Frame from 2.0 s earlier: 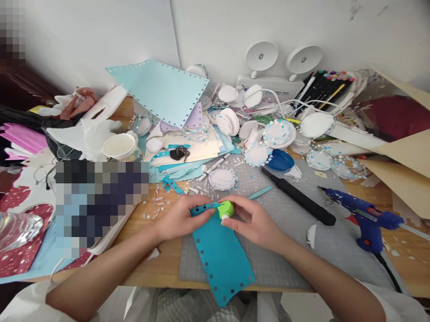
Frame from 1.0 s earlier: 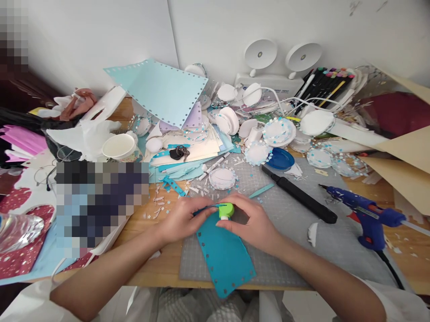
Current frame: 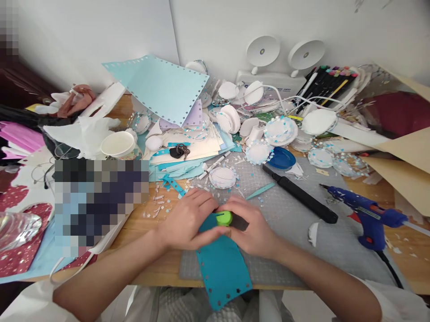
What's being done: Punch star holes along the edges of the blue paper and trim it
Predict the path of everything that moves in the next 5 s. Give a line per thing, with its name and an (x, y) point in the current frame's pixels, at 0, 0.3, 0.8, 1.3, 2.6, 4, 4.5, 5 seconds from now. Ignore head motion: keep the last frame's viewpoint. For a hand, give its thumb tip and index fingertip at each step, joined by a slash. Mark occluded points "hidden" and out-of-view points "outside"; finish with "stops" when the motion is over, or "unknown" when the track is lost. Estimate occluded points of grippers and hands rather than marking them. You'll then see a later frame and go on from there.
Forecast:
blue paper with star holes: (222, 259) (223, 252) (221, 249) (218, 247) (221, 245) (220, 244) (219, 243) (216, 240)
green star hole punch: (224, 218) (228, 211) (237, 203) (234, 211) (231, 210) (228, 214) (231, 208) (230, 214)
left hand: (227, 230)/(218, 216) (214, 210)/(211, 217) (211, 207)/(208, 217) (209, 204)/(206, 213) (211, 208)/(211, 212) (221, 212)/(228, 204) (212, 205)/(217, 203) (211, 203)/(216, 202)
right hand: (219, 227)/(218, 218) (220, 221)/(221, 208) (231, 211)/(229, 200) (227, 221)/(227, 210) (224, 219)/(224, 204) (221, 222)/(222, 212) (225, 218)/(224, 205) (222, 226)/(223, 212)

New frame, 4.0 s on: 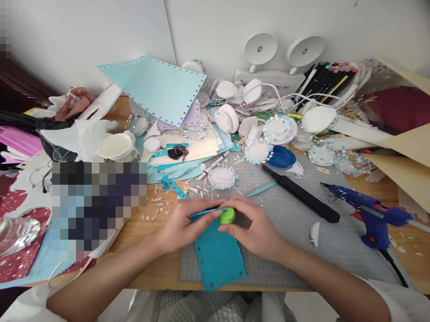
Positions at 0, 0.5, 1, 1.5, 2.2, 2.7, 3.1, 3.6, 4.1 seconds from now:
blue paper with star holes: (218, 247) (218, 245) (215, 243) (212, 233) (211, 234) (209, 226) (210, 231) (212, 232) (207, 223)
left hand: (219, 214)/(227, 205) (210, 206)/(216, 205) (209, 205)/(214, 203) (210, 210)/(218, 184) (220, 213)/(224, 221) (213, 200)/(219, 203) (217, 215)/(229, 200) (229, 229)/(231, 203) (212, 198)/(216, 204)
right hand: (219, 224)/(220, 214) (223, 220)/(222, 206) (221, 228)/(221, 214) (224, 225)/(226, 212) (221, 224)/(223, 206) (219, 226)/(218, 206) (223, 224)/(224, 210) (219, 223)/(220, 219) (220, 227)/(217, 204)

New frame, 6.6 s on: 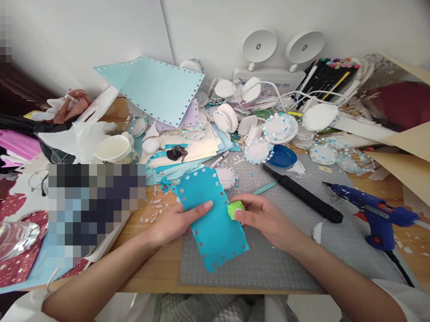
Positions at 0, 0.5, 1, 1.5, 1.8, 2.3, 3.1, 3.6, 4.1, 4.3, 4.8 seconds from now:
blue paper with star holes: (211, 218) (203, 214) (217, 231) stops
green star hole punch: (235, 210) (247, 197) (234, 215) (228, 225) (225, 221) (216, 214) (217, 214) (218, 215) (218, 215) (218, 216) (217, 212)
teal tweezers: (263, 188) (263, 188) (263, 188) (263, 188) (263, 188) (260, 191) (254, 198) (244, 220) (247, 218) (248, 218) (258, 210)
left hand: (214, 205)/(219, 200) (208, 209)/(209, 199) (207, 201)/(199, 179) (231, 235)/(222, 222) (231, 237)/(224, 217) (221, 231)/(218, 207) (222, 231)/(218, 209) (222, 229)/(221, 207) (222, 228)/(225, 207) (221, 226)/(228, 207) (222, 227)/(222, 205)
right hand: (232, 214)/(232, 213) (248, 190)/(239, 201) (229, 225)/(234, 212) (220, 234)/(232, 231) (226, 239)/(228, 221) (258, 193)/(252, 197) (251, 191)/(247, 194) (243, 222)/(236, 220) (240, 222)/(236, 219) (239, 223)/(235, 220) (246, 210)/(248, 215)

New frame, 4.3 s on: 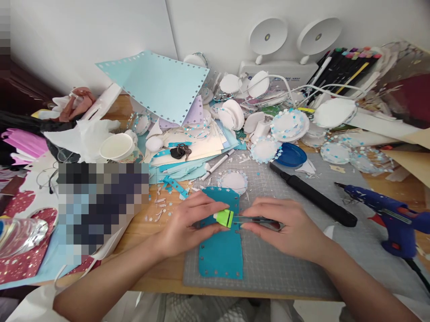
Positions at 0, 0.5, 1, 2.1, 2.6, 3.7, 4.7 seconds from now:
blue paper with star holes: (220, 235) (220, 235) (220, 235) (220, 235) (216, 243) (220, 232) (216, 232)
green star hole punch: (224, 217) (222, 213) (214, 210) (186, 176) (194, 186) (219, 212) (217, 209)
teal tweezers: (255, 221) (267, 214) hidden (262, 181) stops
left hand: (226, 228)/(234, 208) (227, 229)/(227, 206) (219, 226)/(218, 203) (193, 184)/(192, 179) (198, 200)/(200, 187) (224, 229)/(222, 207) (225, 224)/(220, 204)
right hand: (245, 225)/(241, 221) (253, 212)/(255, 217) (247, 199)/(244, 195) (237, 215)/(233, 209) (239, 208)/(242, 208) (247, 215)/(249, 205) (250, 205)/(249, 210)

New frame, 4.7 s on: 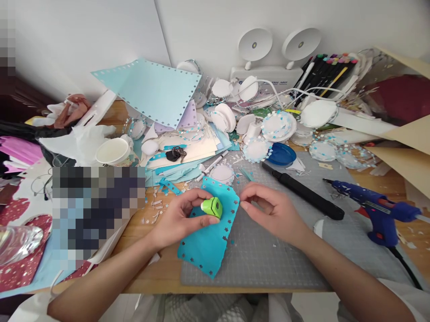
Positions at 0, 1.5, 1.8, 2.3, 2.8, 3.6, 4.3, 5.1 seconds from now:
blue paper with star holes: (210, 229) (207, 216) (207, 217) (218, 219) (206, 209) (199, 203) (204, 200) (206, 203)
green star hole punch: (212, 207) (200, 195) (204, 200) (247, 202) (234, 216) (235, 203) (231, 213) (228, 216)
left hand: (219, 222)/(214, 203) (209, 206)/(201, 192) (212, 209)/(205, 199) (213, 209)/(213, 193) (204, 198)/(187, 168) (207, 198)/(205, 201) (216, 210)/(207, 197) (218, 213)/(212, 206)
right hand: (242, 203)/(241, 207) (241, 252)/(233, 255) (246, 202)/(238, 197) (240, 212)/(235, 194) (231, 231)/(223, 208) (233, 203)/(226, 202) (223, 226)/(222, 213) (220, 234)/(221, 211)

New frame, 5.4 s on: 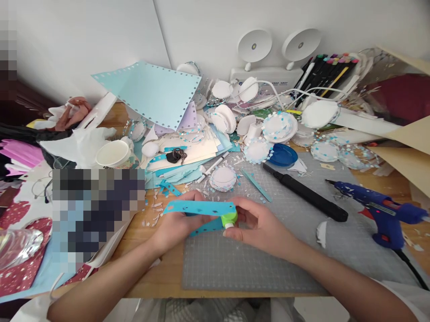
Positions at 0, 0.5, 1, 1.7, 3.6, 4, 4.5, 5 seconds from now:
blue paper with star holes: (202, 213) (202, 225) (200, 223) (204, 224) (200, 202) (200, 198) (205, 213) (198, 237)
green star hole punch: (229, 219) (235, 213) (235, 214) (238, 215) (243, 205) (234, 219) (245, 200) (237, 212)
left hand: (215, 215)/(203, 216) (210, 219)/(202, 219) (209, 219)/(201, 216) (216, 221)/(212, 217) (191, 186)/(195, 178) (195, 187)/(199, 183) (216, 211)/(215, 200) (211, 219)/(215, 211)
right hand: (224, 235)/(225, 214) (226, 233)/(224, 213) (225, 238)/(224, 211) (224, 236)/(226, 218) (237, 200)/(240, 210) (232, 230)/(229, 217) (242, 199)/(240, 202) (228, 225)/(236, 213)

